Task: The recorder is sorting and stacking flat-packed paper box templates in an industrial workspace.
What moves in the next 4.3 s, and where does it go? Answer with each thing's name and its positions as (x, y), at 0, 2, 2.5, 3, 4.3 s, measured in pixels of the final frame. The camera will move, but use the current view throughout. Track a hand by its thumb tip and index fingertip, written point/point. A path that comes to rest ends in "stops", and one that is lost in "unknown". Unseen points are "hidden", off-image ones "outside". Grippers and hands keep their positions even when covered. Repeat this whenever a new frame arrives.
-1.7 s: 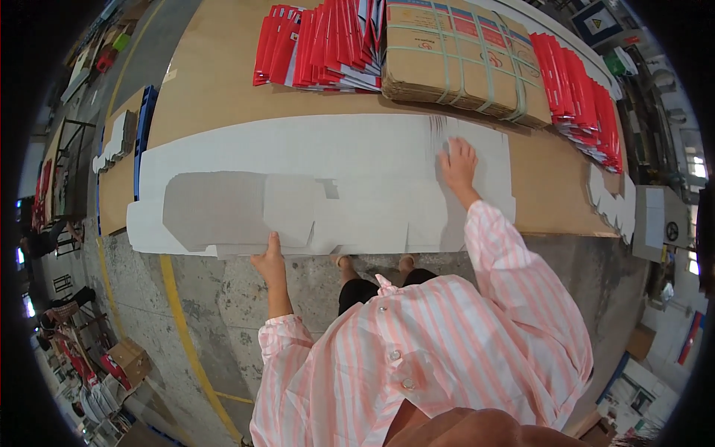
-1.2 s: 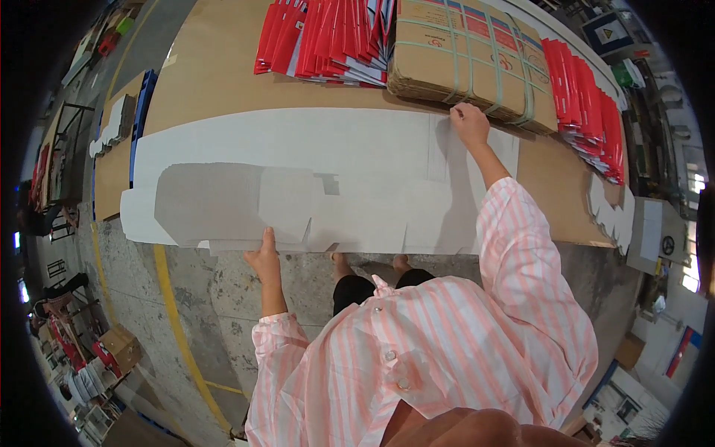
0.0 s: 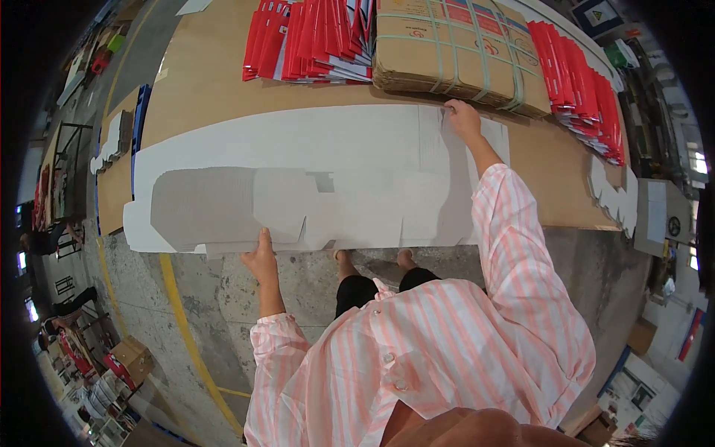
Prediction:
stack of white and red box templates: (240, 208) (339, 152) (264, 205) (438, 202) (283, 206)
left hand: (262, 229)/(257, 228) (341, 233)/(324, 213) (255, 226)/(255, 220) (421, 230)/(421, 206) (255, 225)/(259, 221)
right hand: (452, 112)/(446, 104) (409, 200)/(420, 175) (423, 199)/(436, 174) (431, 206)/(437, 185) (441, 197)/(453, 174)

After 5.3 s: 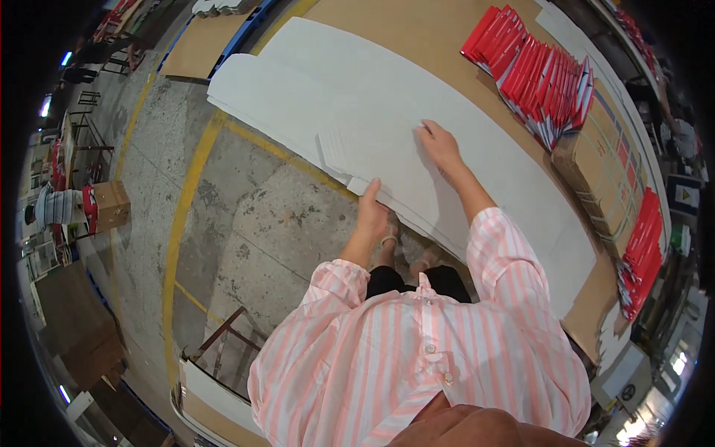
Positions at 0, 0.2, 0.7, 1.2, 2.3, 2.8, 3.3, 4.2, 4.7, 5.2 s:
stack of white and red box templates: (385, 162) (386, 161) (412, 176) (413, 178) (412, 178) (397, 170) (409, 174) (380, 169) (400, 170) (381, 163)
left hand: (378, 181)/(383, 173) (377, 176)/(377, 168) (382, 183)/(378, 173) (377, 176)/(379, 172) (380, 179)/(375, 175) (368, 179)/(362, 173) (374, 175)/(370, 173) (320, 152)/(331, 147) (332, 149)/(336, 148) (317, 121)/(323, 121)
right hand: (418, 131)/(425, 124) (412, 135)/(419, 124) (533, 253)/(547, 249) (528, 256)/(544, 251) (531, 260)/(545, 256) (531, 257)/(546, 253) (532, 260)/(547, 255) (537, 263)/(550, 259) unknown

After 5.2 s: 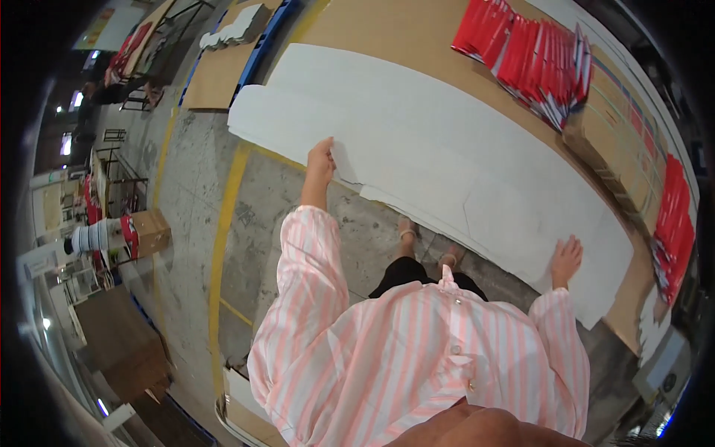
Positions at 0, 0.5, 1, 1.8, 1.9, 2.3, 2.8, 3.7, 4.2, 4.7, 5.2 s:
stack of white and red box templates: (393, 168) (401, 172) (400, 172) (441, 187) (437, 184) (427, 185) (439, 185) (458, 195) (463, 198) (453, 194) (456, 196)
left hand: (326, 138)/(332, 137) (327, 137)/(333, 137) (323, 140)/(324, 140) (407, 193)/(403, 186) (408, 193)/(403, 187) (400, 192)/(392, 196) (404, 189)/(405, 183) (400, 190)/(412, 181) (415, 189)/(415, 188) (390, 158)/(397, 159) (393, 159)/(398, 163)

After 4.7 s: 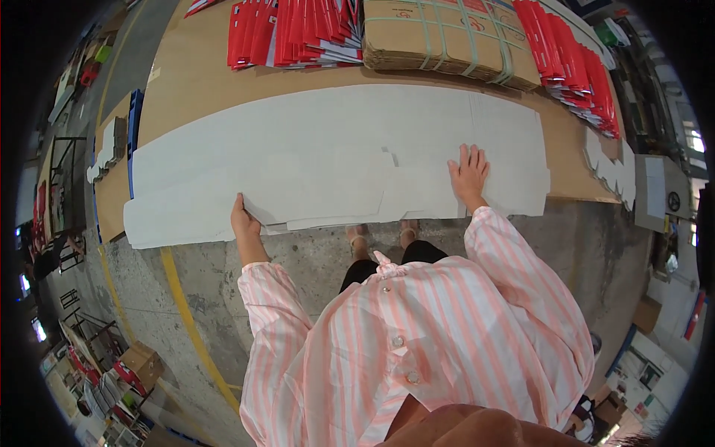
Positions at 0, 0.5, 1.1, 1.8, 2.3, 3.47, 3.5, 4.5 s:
stack of white and red box templates: (311, 188) (316, 187) (310, 183) (315, 183) (312, 186) (332, 169) (337, 161) (341, 182)
left hand: (239, 194)/(246, 191) (243, 193)/(250, 193) (249, 192)/(256, 189) (254, 191)/(256, 194) (267, 200)/(272, 196) (375, 198)/(368, 194) (383, 196)/(375, 191) (360, 204)/(352, 197)
right hand: (451, 164)/(465, 146) (454, 165)/(468, 147) (458, 162)/(470, 145) (457, 161)/(470, 144) (457, 161)/(469, 145) (491, 163)/(503, 148) (493, 164)/(505, 149) (497, 167)/(509, 151)

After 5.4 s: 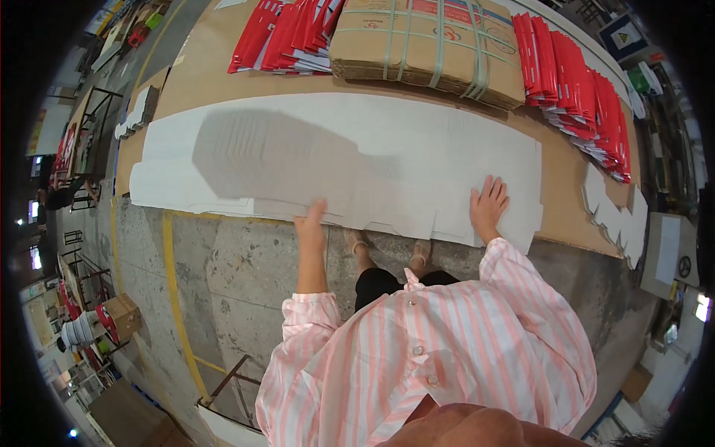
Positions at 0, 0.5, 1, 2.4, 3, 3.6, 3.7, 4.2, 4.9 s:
stack of white and red box templates: (285, 162) (286, 180) (286, 182) (298, 184) (290, 181) (291, 181) (295, 179) (307, 178) (302, 182)
left hand: (317, 200)/(311, 192) (308, 204)/(298, 198) (295, 210)/(294, 206) (302, 206)/(307, 203) (311, 207)/(308, 204) (306, 208)/(302, 205) (310, 203)/(306, 199) (308, 203)/(311, 196) (304, 202)/(309, 197)
right hand: (474, 192)/(491, 177) (479, 195)/(495, 180) (510, 133)/(520, 127) (468, 206)/(484, 188) unknown

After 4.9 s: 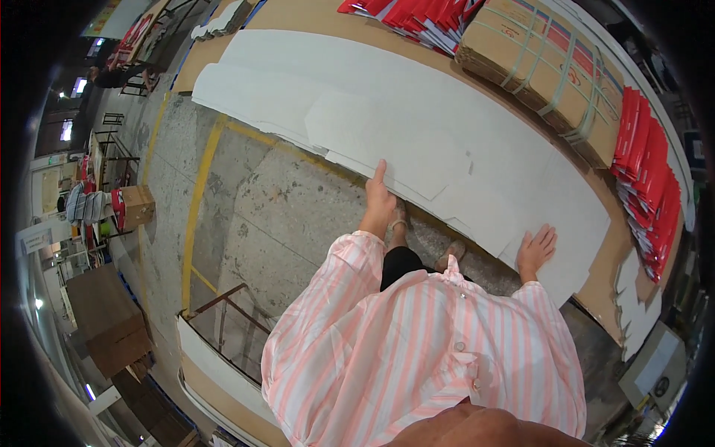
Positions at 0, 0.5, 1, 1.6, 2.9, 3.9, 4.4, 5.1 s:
stack of white and red box templates: (385, 143) (422, 156) (410, 153) (419, 154) (420, 151) (432, 168) (430, 166) (434, 162)
left hand: (381, 162)/(386, 160) (383, 167)/(372, 165) (398, 169)/(403, 166) (411, 168)/(410, 172) (413, 168)/(412, 175) (414, 159)/(409, 152) (409, 148)/(411, 154) (419, 164)/(425, 157)
right hand: (528, 234)/(548, 225) (527, 234)/(547, 226) (522, 231)/(542, 222) (536, 237)/(556, 231) (540, 240)/(560, 235) stops

